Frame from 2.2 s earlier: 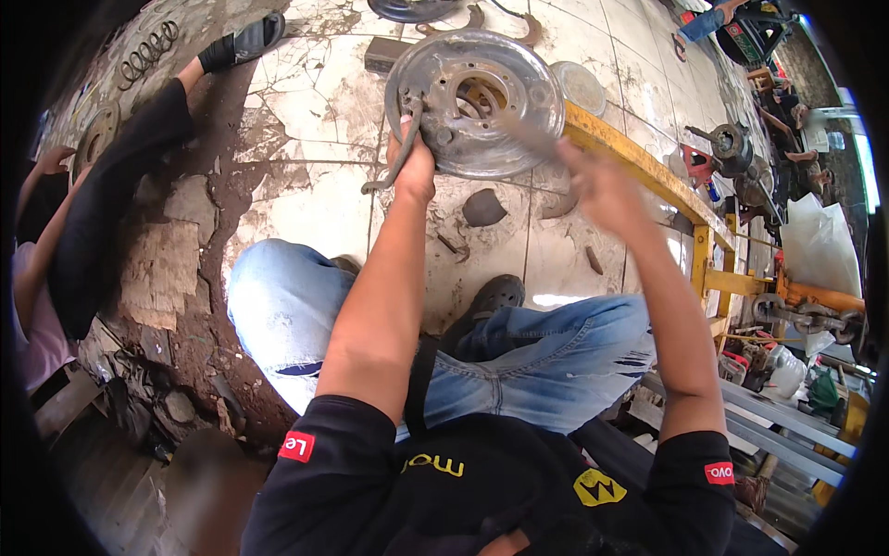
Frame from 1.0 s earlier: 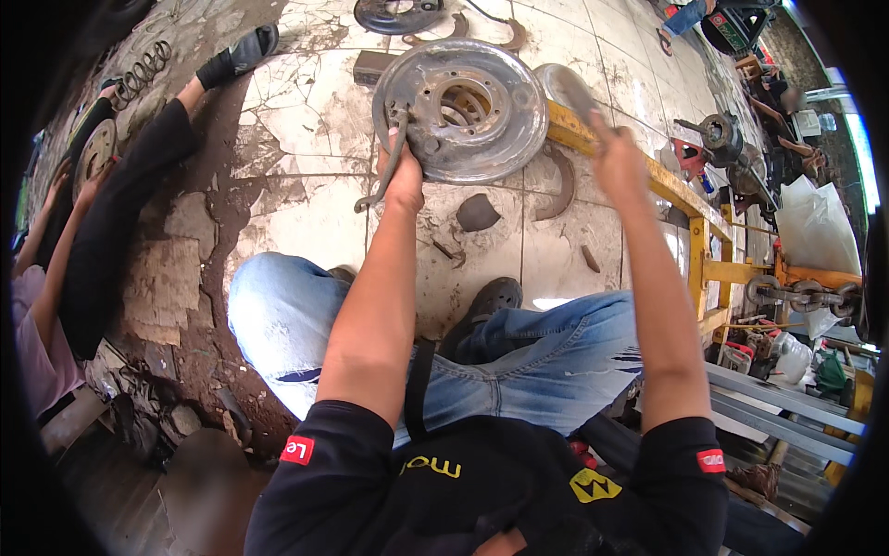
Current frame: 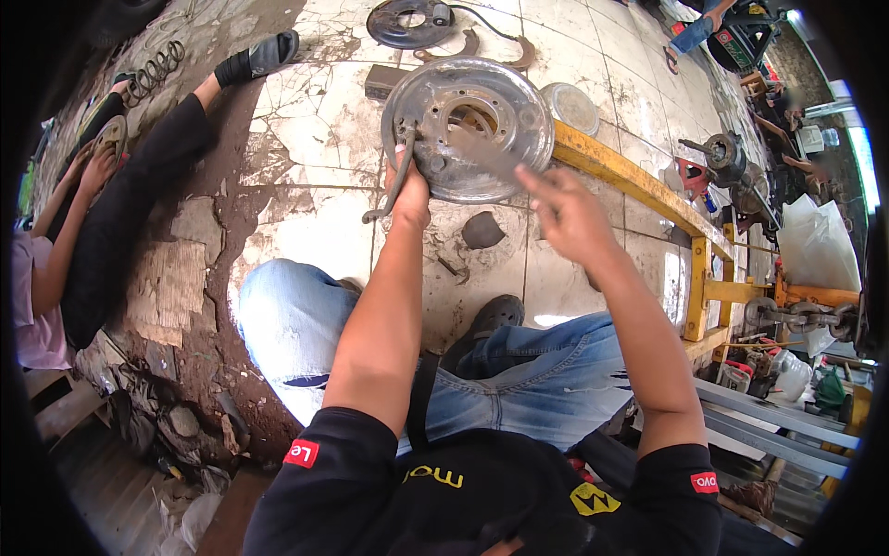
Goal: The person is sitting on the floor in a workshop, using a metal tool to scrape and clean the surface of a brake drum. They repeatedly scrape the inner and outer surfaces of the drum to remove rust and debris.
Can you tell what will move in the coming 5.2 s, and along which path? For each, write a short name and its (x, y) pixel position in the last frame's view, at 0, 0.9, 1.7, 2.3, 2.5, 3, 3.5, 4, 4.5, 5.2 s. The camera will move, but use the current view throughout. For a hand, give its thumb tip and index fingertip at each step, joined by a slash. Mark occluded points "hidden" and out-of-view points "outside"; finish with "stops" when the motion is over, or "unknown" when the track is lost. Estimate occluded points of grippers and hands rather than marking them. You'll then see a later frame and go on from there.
wooden-handled wire brush: (497, 161) (585, 131) (577, 131) (540, 137) (488, 171) (533, 154) (549, 125) (505, 169) (570, 127) (591, 127)
right hand: (549, 189)/(530, 154) (597, 163)/(586, 131) (594, 177)/(577, 140) (571, 175)/(557, 138) (541, 198)/(513, 174) (587, 168)/(555, 155) (607, 140)/(569, 126) (570, 170)/(524, 167) (616, 144)/(580, 130) (621, 165)/(595, 135)

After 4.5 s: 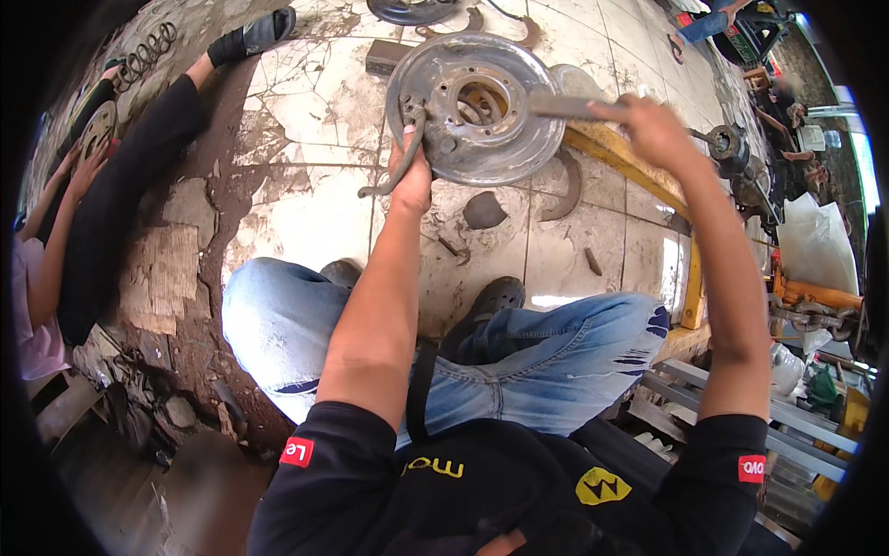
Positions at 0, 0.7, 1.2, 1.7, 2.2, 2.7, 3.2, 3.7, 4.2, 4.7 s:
wooden-handled wire brush: (575, 108) (596, 109) (601, 104) (503, 166) (532, 188) (527, 213) stops
dark piece of sandpaper: (483, 210) (483, 210) (483, 210) (483, 210) (483, 210) (479, 209) (572, 164) (495, 168) (483, 156) (476, 168)
right hand: (620, 127)/(583, 111) (624, 148)/(598, 117) (617, 150)/(608, 111) (551, 197)/(522, 175) (541, 205)/(541, 181) (476, 234)/(475, 222) (570, 156)/(571, 156) (497, 197)/(500, 178) (494, 182)/(477, 157) (493, 188)/(479, 161)

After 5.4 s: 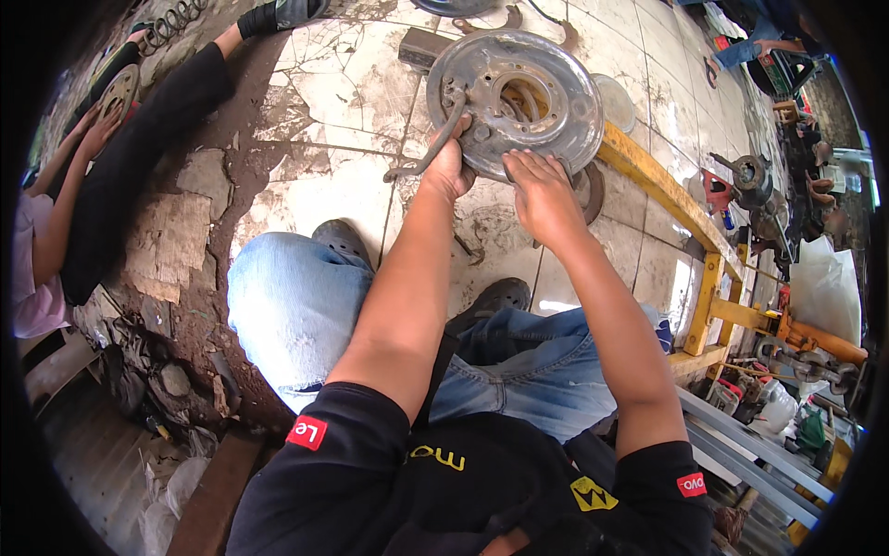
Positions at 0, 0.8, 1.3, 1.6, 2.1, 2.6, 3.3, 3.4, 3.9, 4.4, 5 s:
round metal brake backing plate with lever: (515, 104) (496, 125) (502, 123) (503, 125) (498, 127) (499, 125) (502, 129) stops
dark piece of sandpaper: (522, 164) (510, 206) (505, 205) (503, 203) (518, 214) (527, 211) (544, 227) (552, 212) (553, 207) (553, 210) (545, 221)
left hand: (463, 113)/(481, 114) (440, 141)/(428, 127) (440, 126)/(425, 119) (444, 124)/(434, 113) (437, 128)/(428, 115) (440, 129)/(430, 117) (445, 136)/(432, 123) (446, 134)/(433, 122) stops
right hand: (523, 188)/(508, 157) (499, 211)/(486, 192) (515, 213)/(497, 186) (498, 213)/(484, 186) (498, 217)/(487, 190) (499, 215)/(499, 188) (496, 225)/(505, 198) (504, 215)/(513, 187) stops

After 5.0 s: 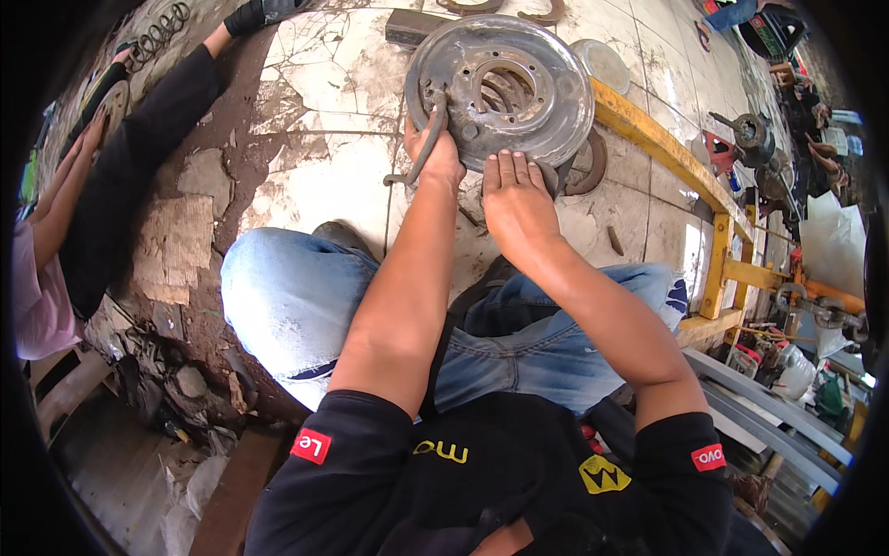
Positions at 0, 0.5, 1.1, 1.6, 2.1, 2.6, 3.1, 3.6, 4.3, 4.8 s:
dark piece of sandpaper: (545, 174) (549, 172) (565, 147) (538, 152) (523, 158) (523, 166) (553, 143) (537, 143) (531, 153) (532, 156)
left hand: (445, 105)/(432, 94) (448, 106)/(436, 94) (449, 102)/(437, 90) (451, 103)/(437, 88) (451, 102)/(438, 89) (448, 96)/(439, 87) (461, 112)/(451, 111) (453, 95)/(451, 96) (456, 87)/(456, 90) (456, 87)/(455, 91)
right hand: (506, 177)/(509, 147) (505, 183)/(508, 155) (547, 163)/(535, 140) (507, 201)/(524, 153) (491, 199)/(518, 166) (509, 201)/(520, 149) (549, 164)/(544, 141) (524, 191)/(530, 147) (515, 196)/(525, 153) (517, 198)/(531, 155)

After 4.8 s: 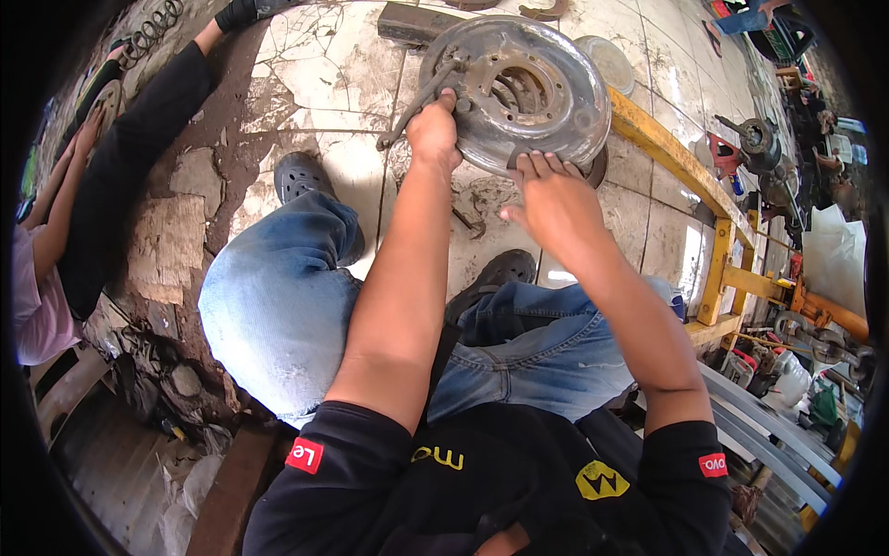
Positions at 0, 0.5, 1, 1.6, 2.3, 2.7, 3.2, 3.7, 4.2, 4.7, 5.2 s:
dark piece of sandpaper: (528, 161) (525, 162) (526, 159) (528, 159) (529, 166) (530, 159) (530, 165) (546, 156) (542, 163) (539, 159) (535, 159)
right hand: (510, 205)/(526, 160) (511, 204)/(530, 160) (511, 208)/(532, 163) (511, 203)/(535, 161) (517, 205)/(535, 156) (511, 211)/(526, 163) (517, 203)/(531, 161) (531, 195)/(543, 151) (519, 206)/(540, 162) (519, 204)/(535, 164) (516, 204)/(530, 162)

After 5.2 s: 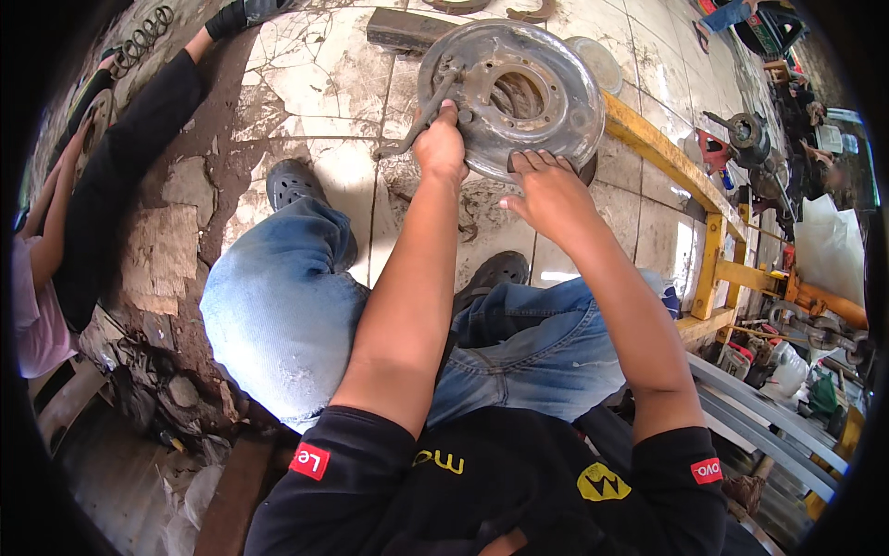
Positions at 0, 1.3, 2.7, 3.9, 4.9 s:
dark piece of sandpaper: (525, 161) (511, 173) (555, 156) (537, 163) (535, 168)
right hand: (507, 206)/(520, 164) (499, 211)/(513, 166) (543, 179)/(535, 149) (517, 214)/(529, 163) (529, 208)/(543, 169)

